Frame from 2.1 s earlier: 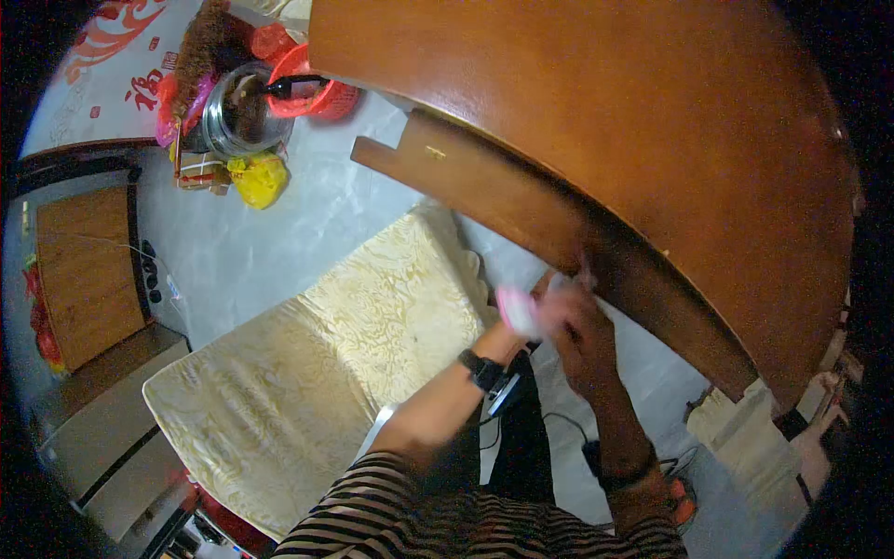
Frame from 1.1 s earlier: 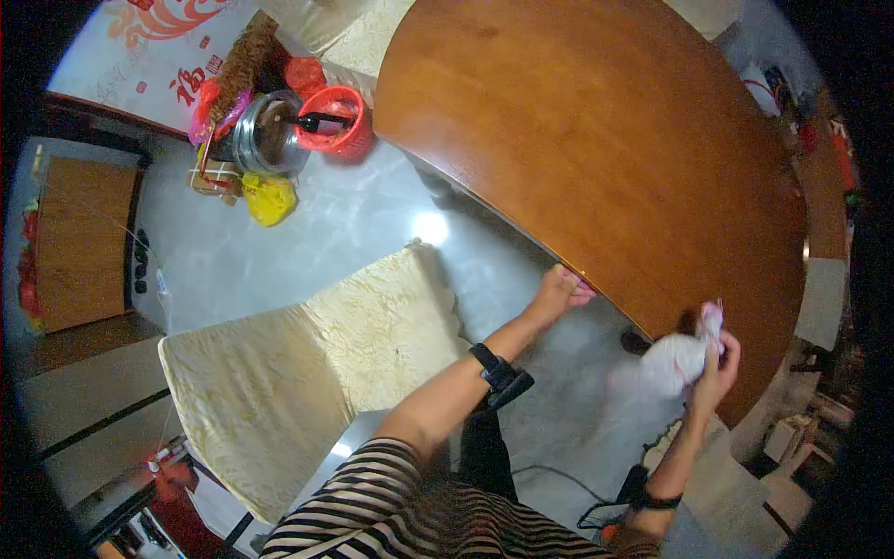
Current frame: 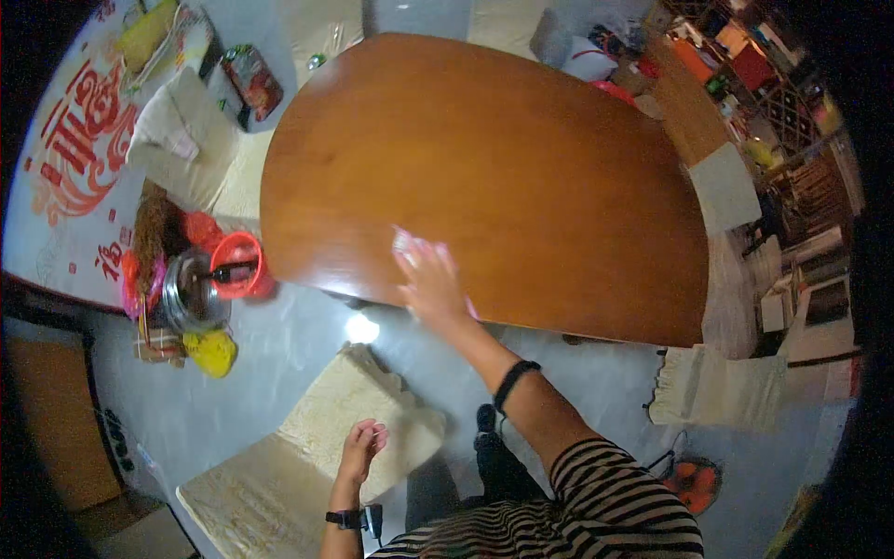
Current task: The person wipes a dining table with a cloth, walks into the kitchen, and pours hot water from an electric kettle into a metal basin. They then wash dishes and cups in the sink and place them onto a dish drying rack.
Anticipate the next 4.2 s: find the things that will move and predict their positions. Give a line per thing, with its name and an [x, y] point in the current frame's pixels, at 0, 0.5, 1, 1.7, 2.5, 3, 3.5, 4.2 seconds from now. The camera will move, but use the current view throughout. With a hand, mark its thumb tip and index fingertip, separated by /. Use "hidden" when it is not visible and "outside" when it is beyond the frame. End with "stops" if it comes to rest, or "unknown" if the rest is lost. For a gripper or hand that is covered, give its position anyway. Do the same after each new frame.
pink and white cloth: [416, 257] [675, 314] [688, 329] [684, 320] [698, 262] [701, 239] [696, 226] [682, 187]
wooden dining table: [482, 189] [482, 189] [482, 189] [482, 189] [626, 202] [614, 191] [604, 176] [600, 151]
left hand: [369, 429]/[374, 423] [523, 424]/[520, 418] [610, 363]/[599, 359] [653, 341]/[652, 343] [667, 357]/[662, 334] [663, 352]/[657, 342] [672, 331]/[666, 323] [679, 282]/[669, 272]
right hand: [404, 289]/[403, 254] [667, 317]/[679, 298] [694, 312]/[707, 299] [694, 290]/[690, 284] [687, 223]/[677, 223] [680, 201]/[671, 204] [674, 192]/[666, 195] [655, 152]/[647, 155]

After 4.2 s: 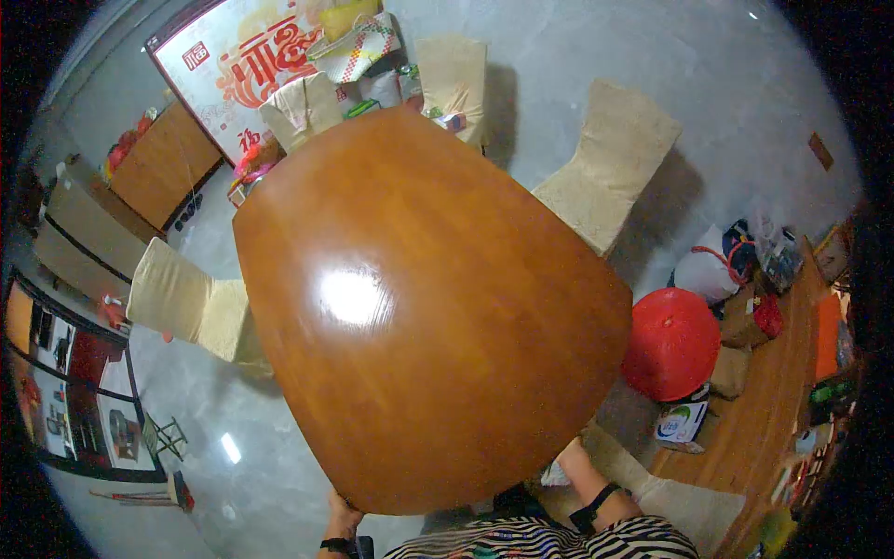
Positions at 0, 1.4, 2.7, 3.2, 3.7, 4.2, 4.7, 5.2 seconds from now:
pink and white cloth: [555, 474] [612, 390] [405, 342] [292, 247] [274, 272] [213, 344] [130, 357] [155, 344]
wooden dining table: [426, 314] [439, 281] [469, 221] [469, 221] [469, 221] [469, 221] hidden hidden
left hand: [340, 476]/[358, 468] [408, 450]/[423, 443] [299, 549]/[303, 546] [249, 497]/[255, 497] [249, 509]/[254, 507] [170, 469]/[175, 471] [175, 466]/[182, 469] [135, 446]/[138, 447]
right hand: [572, 404]/[556, 396] [626, 340]/[611, 339] [394, 346]/[398, 323] [284, 255]/[286, 238] [268, 272]/[268, 261] [217, 354]/[212, 346] [128, 356]/[132, 356] [153, 346]/[157, 346]

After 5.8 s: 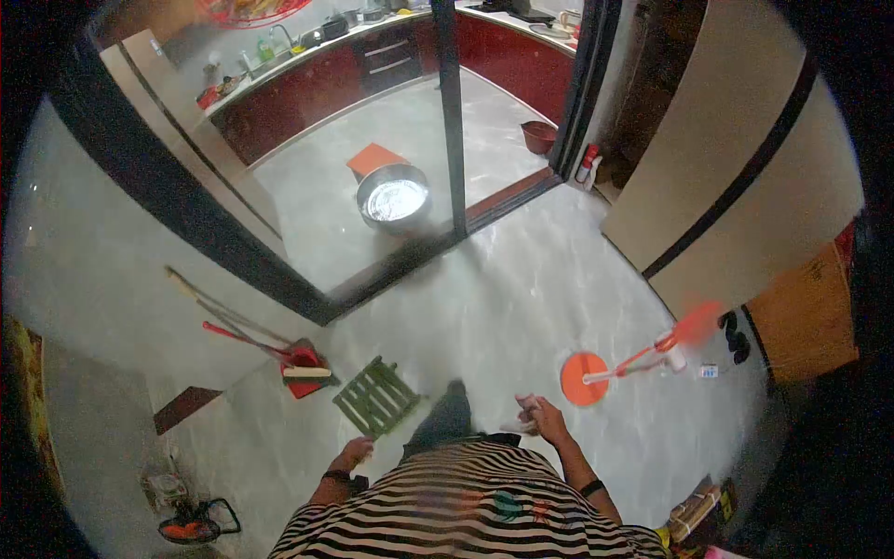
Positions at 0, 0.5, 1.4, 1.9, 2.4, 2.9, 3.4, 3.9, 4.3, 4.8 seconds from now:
pink and white cloth: [525, 416] [548, 299] [534, 118] [485, 66] [418, 58] [389, 43] [391, 30] [394, 15] stops
left hand: [370, 442]/[371, 439] [423, 253]/[422, 252] [526, 114]/[529, 119] [472, 63]/[472, 71] [412, 40]/[416, 43] [382, 26]/[388, 29] [391, 16]/[391, 19] [395, 6]/[393, 5] stops
right hand: [533, 409]/[531, 401] [553, 278]/[551, 281] [534, 90]/[533, 88] [489, 51]/[486, 51] [420, 39]/[417, 41] [458, 35]/[458, 35] [443, 16]/[444, 16] outside stops

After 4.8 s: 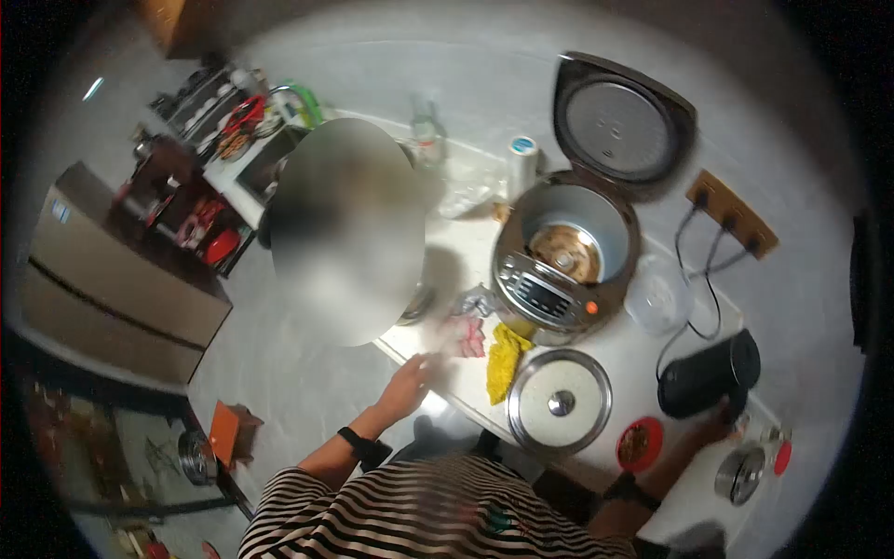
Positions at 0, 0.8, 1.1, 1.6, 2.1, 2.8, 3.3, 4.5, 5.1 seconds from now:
dark green electric kettle: [708, 375] [623, 289] [350, 199] [248, 146] [240, 139] [278, 152] [271, 163] [257, 159] [251, 149]
small steel basin: [290, 165] [290, 165] [290, 165] [290, 165] [290, 165] [290, 165] [290, 165] [275, 152] [264, 133]
left hand: [427, 385]/[438, 364] [297, 449]/[300, 440] [243, 428]/[245, 421] [187, 351]/[187, 344] [182, 238]/[185, 233] [264, 180]/[271, 171] [286, 178]/[294, 169] [276, 148]/[278, 146] [261, 139]/[263, 136]
right hand: [726, 398]/[732, 400] [699, 363]/[722, 362] [303, 187]/[327, 193] [217, 131]/[226, 134] [211, 128]/[218, 132] [247, 140]/[262, 142] [239, 144]/[251, 152] [228, 151]/[236, 154] [232, 144]/[238, 144]

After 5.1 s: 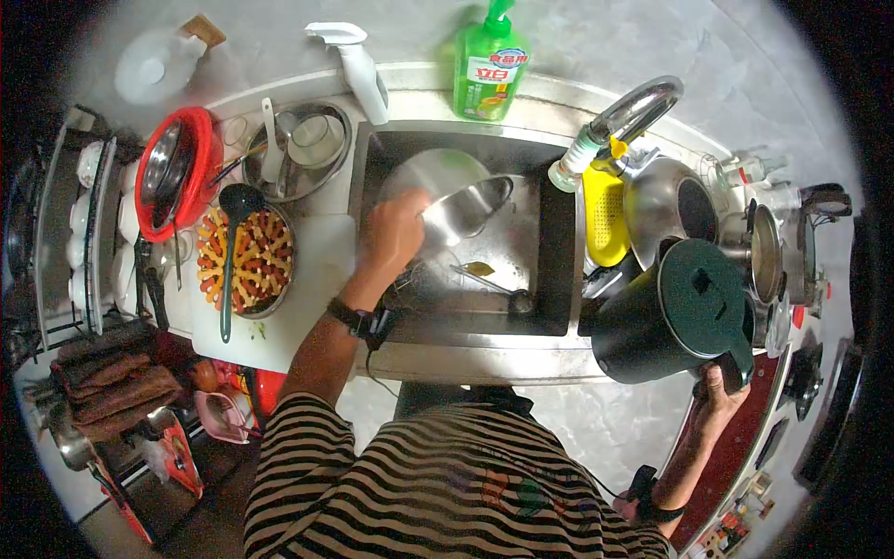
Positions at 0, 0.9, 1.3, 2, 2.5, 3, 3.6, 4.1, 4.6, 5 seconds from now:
dark green electric kettle: [668, 314] [607, 280] [602, 284] [597, 296] [595, 285] [585, 272] [577, 279] [560, 281] [550, 255] [544, 249]
small steel basin: [444, 198] [460, 226] stops
left hand: [415, 213]/[423, 202] [443, 234]/[438, 227] [406, 253]/[399, 231] [393, 323]/[397, 307] [381, 335]/[387, 317] [381, 334]/[384, 320] stops
right hand: [714, 364]/[729, 350] [640, 276]/[651, 254] [628, 265]/[636, 244] [604, 258]/[614, 243] [593, 241]/[597, 222] [572, 229]/[581, 208] [562, 235]/[575, 212] [533, 236]/[548, 230] [509, 234]/[516, 226] [503, 224]/[514, 221]

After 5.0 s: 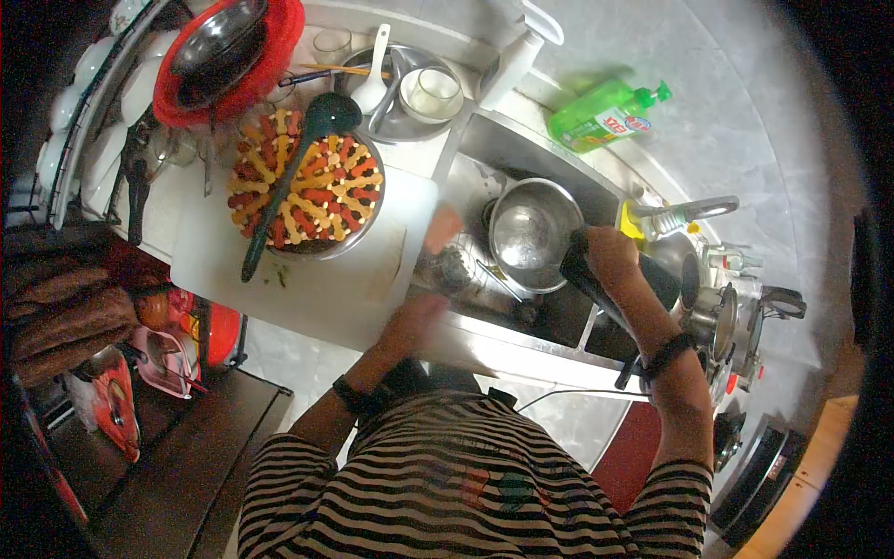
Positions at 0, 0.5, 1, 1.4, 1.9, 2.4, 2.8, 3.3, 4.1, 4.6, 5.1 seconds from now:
dark green electric kettle: [615, 277] [590, 276] [609, 257] [596, 264] [571, 280] [587, 258] [573, 256] [580, 250] [581, 240] [597, 245] [579, 241]
left hand: [439, 315]/[444, 304] [579, 319]/[585, 302] [625, 297]/[612, 281] [605, 308]/[599, 290] [578, 316]/[560, 280] [543, 284]/[536, 256] [550, 277]/[545, 266] [549, 268]/[540, 251] [550, 259]/[551, 250] [571, 260]/[573, 251] [549, 270]/[551, 246]
right hand: [590, 247]/[595, 247] [619, 280]/[630, 274] [575, 313]/[603, 293] [633, 310]/[637, 302] [609, 244]/[613, 241] [601, 283]/[623, 266] [574, 363]/[579, 338] [689, 244]/[692, 233] [666, 247]/[673, 236] [685, 323]/[692, 312] [608, 383]/[613, 373]

